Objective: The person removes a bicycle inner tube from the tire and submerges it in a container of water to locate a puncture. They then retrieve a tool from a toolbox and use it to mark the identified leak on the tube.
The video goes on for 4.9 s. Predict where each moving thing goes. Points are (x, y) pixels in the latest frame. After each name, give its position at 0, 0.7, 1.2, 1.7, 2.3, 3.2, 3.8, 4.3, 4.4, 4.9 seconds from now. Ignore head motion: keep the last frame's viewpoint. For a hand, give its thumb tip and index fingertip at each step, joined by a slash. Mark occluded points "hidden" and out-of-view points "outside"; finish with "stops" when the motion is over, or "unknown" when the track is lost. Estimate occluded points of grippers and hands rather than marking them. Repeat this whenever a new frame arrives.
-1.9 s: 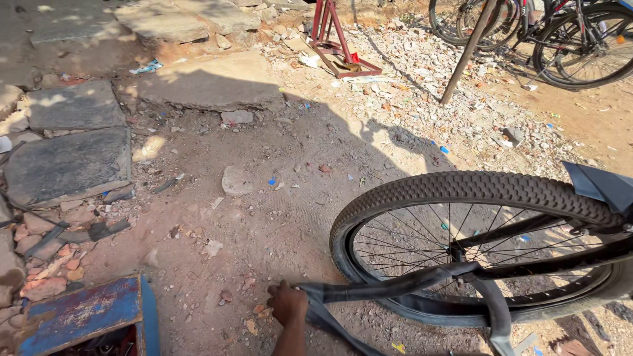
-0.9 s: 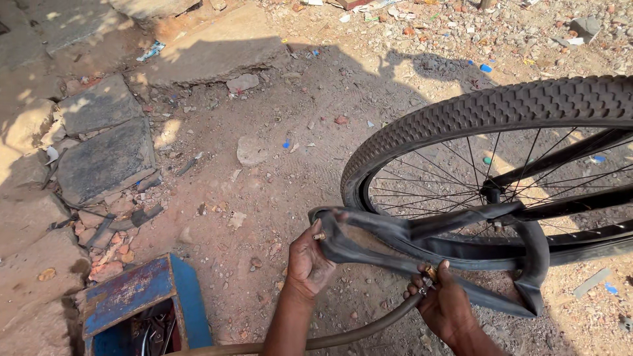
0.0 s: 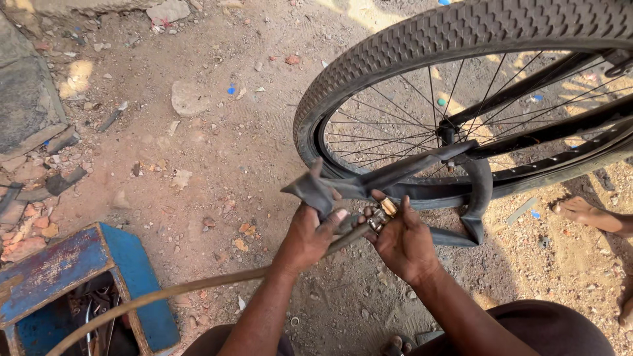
black rubber inner tube: (371, 182) (339, 174) (340, 170) (364, 180) (376, 188) (365, 172) (341, 164) (336, 128) (347, 110) (371, 100)
air hose with brass nozzle: (252, 274) (180, 297) (118, 293) (202, 290) (213, 293) (231, 290) (204, 312) (187, 298) (176, 292) (182, 276)
left hand: (345, 212)/(312, 162) (277, 192)/(271, 144) (300, 203)/(289, 175) (340, 215)/(335, 204) (345, 234)/(337, 233) (344, 271)/(339, 259) (338, 289)/(330, 262) (292, 267)/(286, 251) (273, 251)/(266, 225) (258, 220)/(232, 183)
right hand: (408, 198)/(373, 199) (456, 269)/(412, 270) (407, 252)/(368, 263) (367, 208)/(348, 217) (365, 215)/(346, 219) (354, 240)/(331, 239) (411, 227)/(352, 229) (455, 122)/(441, 130) (511, 91)/(487, 107) (499, 156)/(500, 134)

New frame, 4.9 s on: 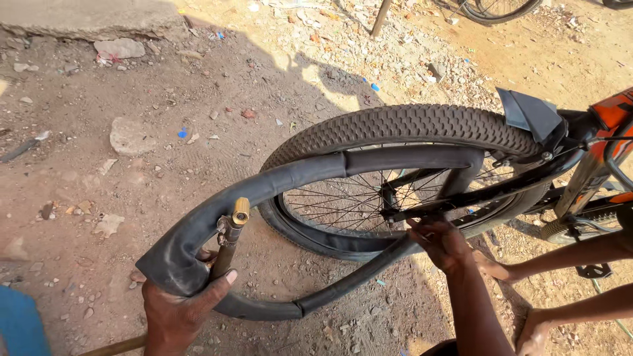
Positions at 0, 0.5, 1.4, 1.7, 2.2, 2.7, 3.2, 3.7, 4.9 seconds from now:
black rubber inner tube: (336, 164) (346, 210) (327, 193) (332, 193) (339, 201) (343, 200) (346, 198) stops
air hose with brass nozzle: (139, 342) (164, 329) outside outside outside outside outside outside outside
left hand: (230, 273)/(203, 234) (276, 280)/(263, 247) (271, 275)/(261, 247) (265, 279)/(257, 276) (277, 271)/(271, 256) (282, 269)/(276, 259) (276, 271)/(268, 268) (273, 281)/(261, 274) (270, 285)/(256, 277)
right hand: (430, 215)/(429, 198) (441, 225)/(426, 221) (372, 266)/(341, 269) (317, 272)/(298, 263) (301, 255)/(292, 245) (302, 257)/(294, 244) (289, 263)/(283, 250) (280, 270)/(277, 265) (277, 272)/(274, 268)

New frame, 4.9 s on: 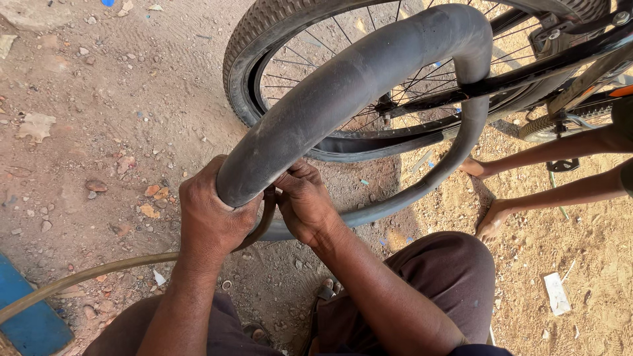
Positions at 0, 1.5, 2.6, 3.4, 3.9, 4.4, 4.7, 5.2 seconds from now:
black rubber inner tube: (356, 77) (357, 43) (325, 85) (320, 177) stops
air hose with brass nozzle: (139, 260) outside hidden hidden hidden hidden hidden hidden
grey plastic water tub: hidden hidden hidden (471, 348) (471, 348) outside outside outside
left hand: (262, 181)/(245, 173) (68, 235)/outside (196, 250)/(176, 211) unknown
right hand: (269, 167)/(265, 163) (329, 222)/(317, 209) (399, 146)/(394, 144) outside outside outside outside outside

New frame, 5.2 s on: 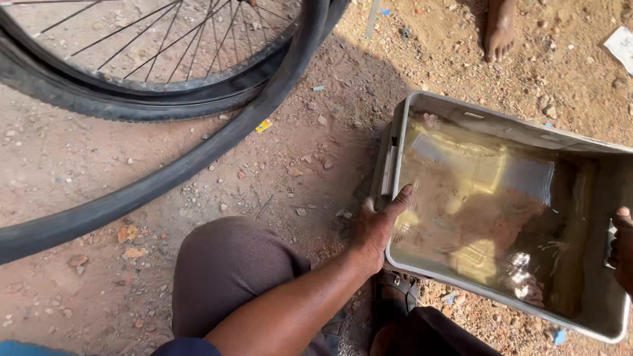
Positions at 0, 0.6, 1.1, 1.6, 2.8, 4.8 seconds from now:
black rubber inner tube: (208, 150) (208, 150) (208, 150) (227, 121) (207, 109) (337, 159)
grey plastic water tub: (504, 213) (390, 164) (370, 161) (372, 168) (369, 167) (353, 154)
left hand: (408, 189)/(394, 194) (313, 216)/(321, 221) (278, 164)/(230, 160) (275, 27)/(250, 15) (175, 133)/(161, 95) (292, 191)/(320, 154)
right hand: (615, 192)/(607, 220) (453, 84)/(464, 109) (432, 69)/(437, 93) (429, 91)/(448, 99) (419, 92)/(434, 91) (431, 136)/(409, 140)

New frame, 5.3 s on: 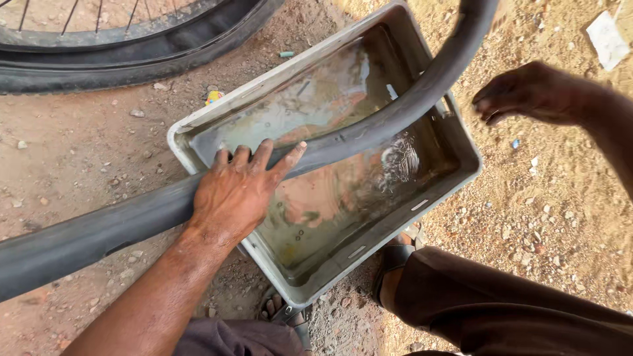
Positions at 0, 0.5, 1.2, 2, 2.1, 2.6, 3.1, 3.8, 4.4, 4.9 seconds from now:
black rubber inner tube: (321, 150) (327, 159) (318, 145) (311, 159) (307, 167) (316, 160) (321, 143) (325, 152) (314, 147) (327, 140)
left hand: (258, 188)/(299, 146) (265, 191)/(292, 164) (266, 181)/(264, 161) (255, 186)/(272, 165) (247, 194)/(277, 167) (254, 192)/(274, 169) (268, 177)/(259, 159) (264, 182)/(270, 163) (251, 193)/(274, 150) (271, 172)/(265, 153)
right hand: (478, 106)/(469, 108) (437, 95)/(410, 62) (391, 107)/(379, 98) (410, 121)/(378, 101) (382, 156)/(351, 131) (421, 131)/(385, 100) (402, 110)/(371, 96) (416, 116)/(377, 100) (401, 144)/(360, 119) (426, 142)/(385, 111)

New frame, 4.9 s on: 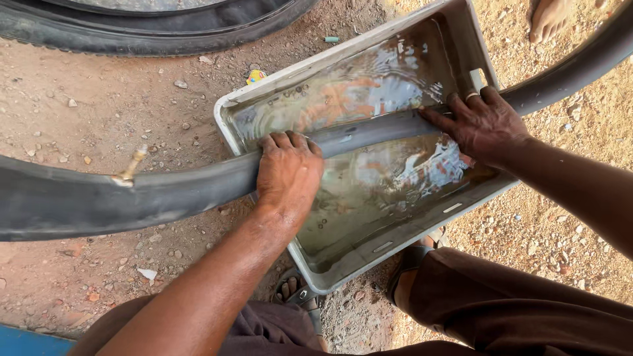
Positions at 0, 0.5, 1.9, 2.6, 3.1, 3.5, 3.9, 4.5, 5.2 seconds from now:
black rubber inner tube: (361, 133) (357, 132) (367, 137) (356, 135) (361, 137) (363, 135) (376, 137) (369, 138) (324, 153)
left hand: (302, 159)/(298, 139) (306, 156)/(295, 142) (295, 156)/(308, 138) (295, 158)/(291, 137) (291, 156)/(302, 128) (279, 146)/(285, 117) (296, 137)/(289, 126) (286, 141)/(284, 135) (217, 190)/(226, 162)
right hand: (461, 146)/(423, 110) (442, 127)/(415, 109) (444, 144)/(441, 106) (423, 138)/(418, 114) (415, 138)/(421, 119) (446, 139)/(452, 117) (467, 141)/(470, 122) (458, 139)/(458, 125) (390, 147)/(391, 126)

